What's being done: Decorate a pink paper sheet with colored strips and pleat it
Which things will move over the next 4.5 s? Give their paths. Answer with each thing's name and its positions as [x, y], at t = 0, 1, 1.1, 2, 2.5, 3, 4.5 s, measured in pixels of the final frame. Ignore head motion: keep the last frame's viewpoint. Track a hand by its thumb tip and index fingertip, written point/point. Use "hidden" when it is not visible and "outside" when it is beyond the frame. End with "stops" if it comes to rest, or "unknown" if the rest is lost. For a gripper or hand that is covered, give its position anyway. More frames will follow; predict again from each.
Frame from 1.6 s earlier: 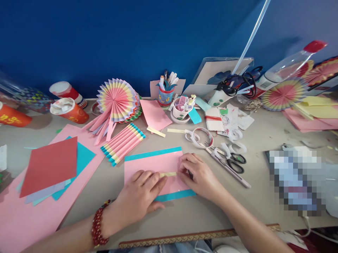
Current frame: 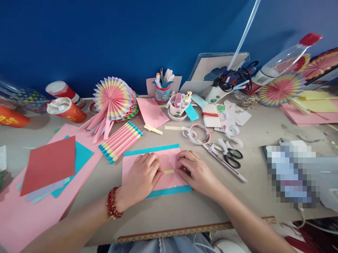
left hand: [162, 170]/[160, 172] [160, 169]/[160, 172] [160, 168]/[160, 172] [160, 170]/[159, 172] [161, 170]/[159, 172] [148, 170]/[149, 171] [126, 187]/[145, 178]
right hand: [179, 168]/[179, 171] [181, 167]/[180, 169] [183, 166]/[179, 167] [189, 171]/[177, 173] [178, 175]/[169, 173] stops

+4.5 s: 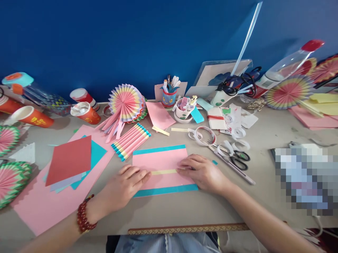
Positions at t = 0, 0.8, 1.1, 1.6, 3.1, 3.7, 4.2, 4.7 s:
slim utility knife: [232, 166] [232, 166] [232, 166] [232, 166] [222, 171] [205, 175] stops
left hand: [135, 183]/[153, 175] [137, 181]/[141, 180] [135, 184]/[143, 180] [154, 180]/[153, 177] [152, 174]/[155, 174] [169, 171]/[168, 174] [169, 170]/[169, 171] [169, 169]/[168, 171]
right hand: [186, 172]/[177, 172] [187, 171]/[178, 173] [203, 168]/[193, 169] [248, 165]/[239, 158] [222, 174]/[214, 164] [214, 181]/[204, 172] [215, 180]/[204, 172] [217, 180]/[203, 172]

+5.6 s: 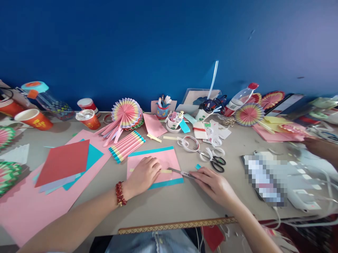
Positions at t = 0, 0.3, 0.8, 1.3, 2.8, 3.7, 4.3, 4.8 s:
left hand: [161, 170]/[159, 172] [160, 170]/[159, 172] [161, 171]/[160, 172] [162, 193]/[172, 169] [161, 201]/[173, 172] [160, 202]/[172, 170] [156, 183]/[166, 161] [149, 201]/[163, 172]
right hand: [199, 178]/[190, 173] [199, 179]/[190, 174] [200, 179]/[190, 174] [199, 177]/[189, 172] [198, 177]/[187, 173] [193, 178]/[183, 174] stops

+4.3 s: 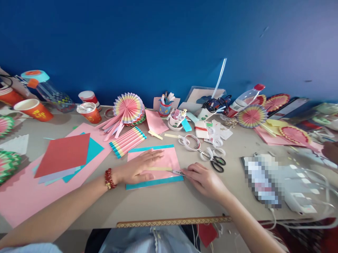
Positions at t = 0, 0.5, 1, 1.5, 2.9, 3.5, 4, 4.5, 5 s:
slim utility knife: [186, 175] [186, 176] [183, 175] [180, 176] [175, 177] [169, 177] [168, 176] [166, 176] [162, 177]
left hand: [156, 180]/[167, 159] [149, 197]/[164, 170] [149, 197]/[164, 169] [148, 198]/[163, 169] [139, 199]/[155, 168] [140, 199]/[156, 168] [132, 199]/[147, 167] unknown
right hand: [191, 175]/[180, 171] [192, 177]/[182, 173] [189, 177]/[179, 173] [185, 177]/[175, 173] [179, 178]/[171, 174] [172, 178]/[166, 175] [174, 178]/[166, 173] [168, 179]/[161, 174] [165, 179]/[159, 175]

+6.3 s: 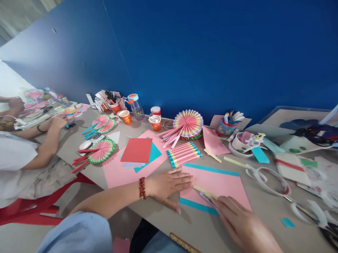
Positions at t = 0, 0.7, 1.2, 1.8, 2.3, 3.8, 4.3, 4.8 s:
long pale yellow paper strip: [205, 192] [205, 192] [205, 192] [205, 192] [200, 192] [204, 176] [202, 176] [203, 180]
slim utility knife: [218, 205] [217, 205] [217, 205] [220, 210] [216, 199] [236, 195] [236, 193] [236, 201]
left hand: [182, 217]/[195, 184] [181, 204]/[192, 183] [182, 210]/[193, 184] [182, 212]/[193, 183] [184, 196]/[190, 190] [193, 183]/[196, 183] [194, 190]/[199, 181] [192, 183]/[192, 186]
right hand: [225, 211]/[210, 201] [222, 211]/[212, 201] [222, 210]/[212, 200] [223, 214]/[212, 203] [224, 202]/[213, 194] [249, 202]/[233, 191] [245, 198]/[231, 188] [250, 211]/[235, 199]

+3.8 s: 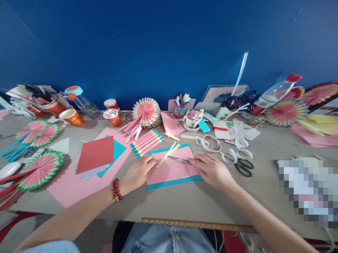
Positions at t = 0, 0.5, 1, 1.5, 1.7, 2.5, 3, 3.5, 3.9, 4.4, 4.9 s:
long pale yellow paper strip: [166, 157] [165, 157] [165, 160] [148, 153] [144, 143] [162, 168] [157, 161] stops
slim utility knife: [189, 162] [189, 161] [189, 168] [190, 167] [191, 167] [192, 163] [184, 170] [191, 161] stops
left hand: [156, 167]/[160, 165] [158, 172]/[162, 162] [156, 166]/[156, 169] [142, 156]/[144, 158] [140, 146]/[139, 149] [145, 165]/[147, 167] [146, 168]/[145, 169] [144, 172]/[148, 170] stops
right hand: [197, 164]/[187, 161] [195, 162]/[186, 159] [197, 170]/[188, 166] [199, 170]/[191, 167] [201, 170]/[193, 166] [201, 167]/[193, 161] [192, 173]/[183, 168] [199, 165]/[191, 159] stops

